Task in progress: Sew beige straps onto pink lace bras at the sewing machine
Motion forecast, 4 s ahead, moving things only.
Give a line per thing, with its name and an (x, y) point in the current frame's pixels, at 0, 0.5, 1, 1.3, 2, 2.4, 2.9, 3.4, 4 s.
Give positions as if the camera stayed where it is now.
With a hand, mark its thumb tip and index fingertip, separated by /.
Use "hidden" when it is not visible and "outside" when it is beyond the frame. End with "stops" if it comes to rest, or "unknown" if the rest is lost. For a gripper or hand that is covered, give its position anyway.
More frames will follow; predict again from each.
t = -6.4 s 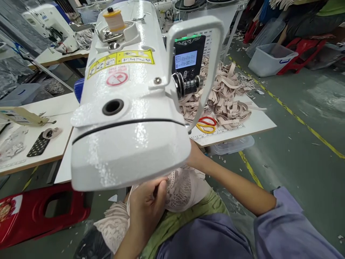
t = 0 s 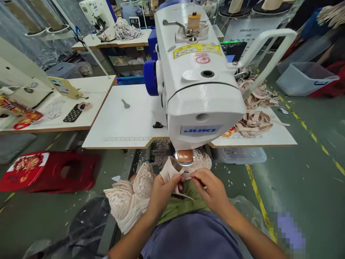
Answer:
pink lace bra: (174, 175) (177, 172) (178, 177) (178, 176) (182, 175) (182, 171) (187, 176) (174, 161) (176, 160)
beige strap: (186, 176) (188, 175) (192, 176) (194, 177) (199, 179) (198, 174) (203, 168) hidden hidden
left hand: (182, 174)/(182, 178) (187, 174)/(187, 177) (187, 183)/(185, 189) (186, 180)/(187, 181) (190, 180)/(188, 186) (193, 174)/(187, 178) (154, 183)/(169, 161) (179, 174)/(186, 163) (184, 172)/(190, 156)
right hand: (194, 177)/(188, 178) (187, 173)/(185, 175) (190, 183)/(188, 184) (189, 181)/(189, 184) (195, 180)/(193, 177) (192, 177)/(191, 178) (196, 176)/(191, 175) (193, 156)/(202, 156) (193, 152)/(189, 155)

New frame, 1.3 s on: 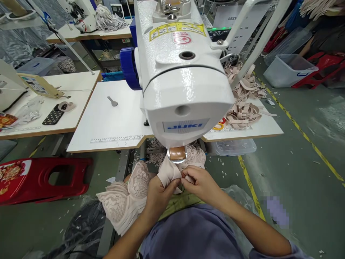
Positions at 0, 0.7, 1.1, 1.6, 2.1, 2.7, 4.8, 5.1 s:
pink lace bra: (170, 174) (175, 173) (174, 169) (179, 174) (166, 159) (167, 159) hidden hidden
beige strap: (187, 174) (192, 176) (191, 171) (194, 165) hidden hidden hidden hidden
left hand: (179, 178)/(180, 179) (182, 178)/(181, 184) (185, 172)/(180, 176) (143, 186)/(161, 160) (172, 172)/(179, 160) (176, 170)/(182, 153) (182, 166)/(181, 146) (181, 166)/(180, 147)
right hand: (182, 178)/(182, 181) (188, 177)/(186, 174) (184, 174)/(184, 175) (187, 174)/(183, 173) (185, 153)/(193, 153) (184, 149)/(180, 152) unknown

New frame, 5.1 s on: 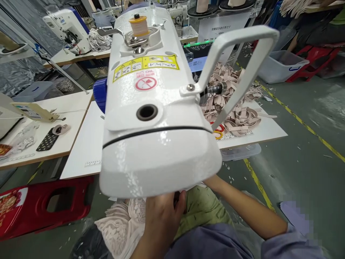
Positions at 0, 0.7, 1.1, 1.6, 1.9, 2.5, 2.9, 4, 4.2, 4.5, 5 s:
pink lace bra: hidden (171, 190) (203, 230) (181, 205) (180, 204) (186, 193) (179, 195) (173, 200) (172, 199) (172, 199) (174, 197)
red and yellow scissors: (218, 132) (218, 132) (218, 132) (218, 132) (217, 134) (214, 138) (220, 193) (188, 222) (183, 218) (188, 214) hidden
beige strap: hidden (185, 178) (183, 186) (181, 198) (178, 200) (169, 193) (167, 196) (164, 195) (163, 195) (163, 195) (169, 198)
left hand: (180, 190)/(176, 169) (195, 208)/(179, 188) (188, 222)/(191, 209) (181, 200)/(182, 215) (179, 198)/(181, 214) (175, 192)/(177, 204) (171, 193)/(174, 200) (165, 194)/(165, 205) (166, 193)/(166, 207) (165, 193)/(166, 206) (172, 201)/(177, 206)
right hand: (180, 152)/(179, 145) (187, 184)/(184, 179) (187, 219)/(192, 230) (185, 200)/(184, 194) (182, 201)/(178, 201) (212, 130)/(212, 126) (226, 187)/(217, 178) (203, 222)/(192, 204) (195, 214)/(187, 200) (198, 211)/(191, 199) (195, 177)/(192, 172)

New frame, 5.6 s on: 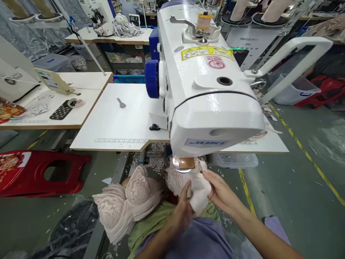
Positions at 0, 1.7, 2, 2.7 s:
pink lace bra: (195, 189) (169, 177) (168, 174) (167, 171)
left hand: (181, 200)/(191, 181) (184, 182)/(181, 162) (182, 185)/(180, 163) (185, 183)/(184, 161)

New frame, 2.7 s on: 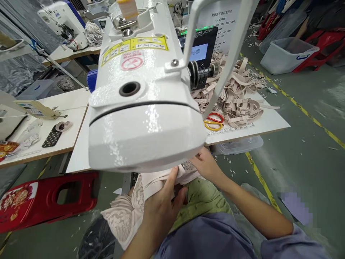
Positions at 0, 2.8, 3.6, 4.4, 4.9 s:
pink lace bra: (162, 178) hidden (205, 170) stops
pink lace bra: (124, 214) (122, 219) (214, 204) (201, 202) (200, 198)
beige strap: hidden hidden hidden (255, 109) (218, 170)
left hand: (180, 188)/(175, 166) (119, 224)/(123, 229) (191, 184)/(191, 193) (179, 195)/(185, 187) unknown

